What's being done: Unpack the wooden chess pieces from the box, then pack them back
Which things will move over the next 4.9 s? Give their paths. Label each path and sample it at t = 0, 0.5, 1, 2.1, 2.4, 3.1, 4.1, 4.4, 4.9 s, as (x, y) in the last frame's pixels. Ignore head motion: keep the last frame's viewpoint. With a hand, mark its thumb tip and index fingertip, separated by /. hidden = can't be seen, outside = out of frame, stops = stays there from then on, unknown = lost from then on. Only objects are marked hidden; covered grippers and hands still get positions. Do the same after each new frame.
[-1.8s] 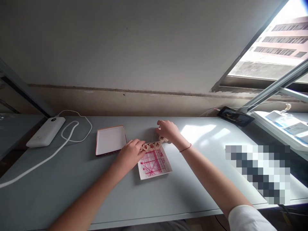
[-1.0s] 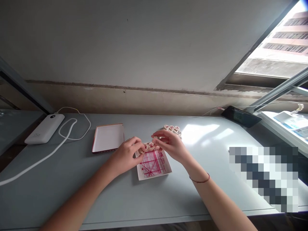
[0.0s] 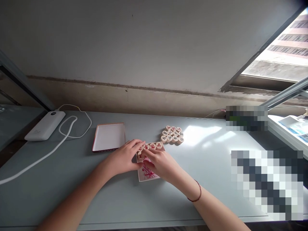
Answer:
white cardboard box with red-lined sheet: (151, 164) (151, 164) (151, 164) (151, 164) (151, 164) (151, 164) (153, 160) (151, 155) (148, 154)
round wooden chess piece, red character: hidden (167, 128) (156, 141) (171, 143) (171, 145) (152, 156) (148, 147) stops
round wooden chess piece, red character: hidden hidden hidden hidden hidden hidden (172, 127) (173, 124) (156, 138)
left hand: (141, 162)/(147, 144) (144, 159)/(150, 143) (151, 153)/(153, 140) (151, 154)/(151, 158) (152, 159)/(152, 160) (145, 158)/(146, 147) (143, 154)/(147, 145) (141, 150)/(144, 141) (157, 145)/(160, 134)
right hand: (147, 160)/(145, 159) (165, 127)/(166, 125) (151, 140)/(151, 134) (160, 144)/(159, 143) (161, 149)/(157, 147) (151, 161)/(150, 156) (172, 126)/(173, 126) (171, 128)/(171, 125) (157, 139)/(155, 134)

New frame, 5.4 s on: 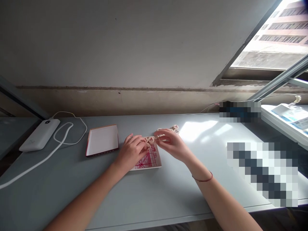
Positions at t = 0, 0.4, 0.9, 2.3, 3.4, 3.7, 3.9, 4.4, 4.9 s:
round wooden chess piece, red character: (157, 139) (147, 147) (147, 146) hidden (145, 145) stops
round wooden chess piece, red character: hidden (175, 127) (175, 127) (157, 140) (151, 144) stops
round wooden chess piece, black character: hidden hidden hidden hidden hidden hidden (157, 132) (142, 137) (144, 142)
round wooden chess piece: hidden hidden hidden hidden hidden hidden hidden (134, 161) (139, 200)
left hand: (146, 148)/(145, 150) (144, 150)/(146, 139) (140, 148)/(147, 139) (149, 149)/(151, 151) (139, 153)/(143, 138) (140, 150)/(141, 136) (137, 150)/(139, 139) (141, 146)/(143, 135) (142, 182)/(138, 177)
right hand: (156, 141)/(154, 136) (149, 149)/(145, 148) (148, 149)/(146, 148) (156, 142)/(158, 140) (152, 147)/(153, 146) (158, 128)/(160, 127) (157, 131)/(158, 128) (143, 137)/(144, 130) (145, 143)/(143, 142)

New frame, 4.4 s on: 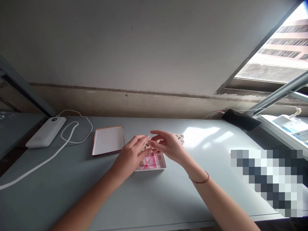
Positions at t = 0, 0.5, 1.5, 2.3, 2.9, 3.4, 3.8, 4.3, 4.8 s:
round wooden chess piece, black character: (151, 139) (152, 144) (154, 145) (142, 157) stops
round wooden chess piece: (143, 163) (148, 202) (145, 158) hidden hidden hidden hidden hidden hidden
round wooden chess piece, black character: hidden hidden hidden hidden hidden (168, 132) (151, 146) (159, 146) (147, 155)
left hand: (149, 148)/(151, 137) (150, 184)/(146, 179) (143, 159)/(144, 162) (132, 154)/(137, 153) (139, 142)/(142, 142) (137, 144)/(141, 145) (150, 153)/(155, 145) (145, 158)/(144, 160) (141, 158)/(141, 155)
right hand: (151, 140)/(151, 132) (153, 145)/(151, 145) (155, 147)/(150, 145) (149, 160)/(145, 159) (169, 133)/(169, 132) (168, 134)/(167, 130) (150, 148)/(148, 145) (159, 146)/(155, 144) (150, 158)/(148, 157)

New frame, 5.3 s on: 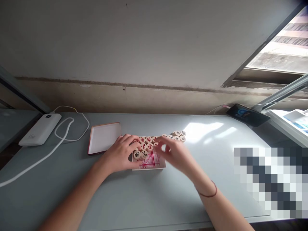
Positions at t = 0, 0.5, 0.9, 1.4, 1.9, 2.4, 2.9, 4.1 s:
round wooden chess piece, black character: (177, 133) (176, 130) (158, 143) (164, 143) (154, 157) (152, 154) hidden hidden
round wooden chess piece, black character: (183, 133) (183, 133) (183, 133) (183, 133) (183, 133) (183, 133) (184, 133) (170, 135)
left hand: (139, 160)/(139, 152) (141, 159)/(141, 151) (157, 153)/(160, 140) (153, 157)/(151, 159) (152, 159)/(151, 144) (150, 158)/(148, 140) (151, 158)/(157, 155) (160, 155)/(160, 156)
right hand: (157, 146)/(155, 144) (173, 133)/(174, 130) (159, 143)/(155, 139) (163, 144)/(159, 141) (154, 160)/(152, 159) (152, 155)/(153, 157) (177, 131)/(182, 134) (167, 135)/(167, 135)

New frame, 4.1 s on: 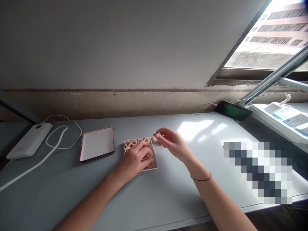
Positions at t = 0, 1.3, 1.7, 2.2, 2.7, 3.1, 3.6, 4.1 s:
round wooden chess piece, black character: (157, 135) (149, 152) stops
round wooden chess piece, black character: (156, 138) (156, 138) (152, 139) (142, 151) (140, 156) (136, 164) hidden hidden
round wooden chess piece, black character: hidden hidden hidden (134, 160) (132, 166) (130, 167) (130, 167) hidden
left hand: (151, 156)/(151, 157) (133, 172)/(139, 147) (139, 163)/(138, 142) (130, 162)/(135, 161) (131, 172)/(131, 172) (128, 175)/(128, 168) (130, 177)/(130, 165) (139, 156)/(139, 150)
right hand: (155, 136)/(157, 136) (158, 143)/(152, 134) (149, 143)/(147, 138) (140, 153)/(140, 150) (141, 161)/(136, 157) (137, 168)/(136, 165) (140, 162)/(137, 163) (161, 142)/(158, 139)

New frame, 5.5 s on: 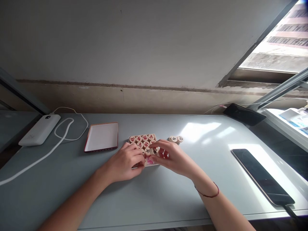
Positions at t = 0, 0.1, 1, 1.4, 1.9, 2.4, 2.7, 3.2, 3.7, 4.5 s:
round wooden chess piece, black character: (151, 153) (151, 153) (142, 161) hidden hidden hidden hidden hidden hidden hidden
round wooden chess piece, black character: (174, 138) (174, 138) (174, 138) (174, 138) (171, 138) (156, 148) (160, 143) (157, 152) (149, 160) (148, 158)
left hand: (142, 164)/(143, 167) (143, 163)/(143, 166) (136, 165)/(136, 163) (147, 170)/(148, 158) (149, 168)/(150, 155) (149, 158)/(151, 156) (151, 162)/(149, 164) (150, 164)/(152, 160) (150, 164)/(148, 156) (147, 164)/(151, 153)
right hand: (151, 157)/(149, 152) (151, 157)/(149, 153) (144, 166)/(146, 166) (166, 143)/(162, 136) (169, 140)/(167, 141) (154, 149)/(155, 148) (159, 145)/(159, 143) (156, 152)/(157, 148) (151, 164)/(151, 161) (176, 139)/(174, 138)

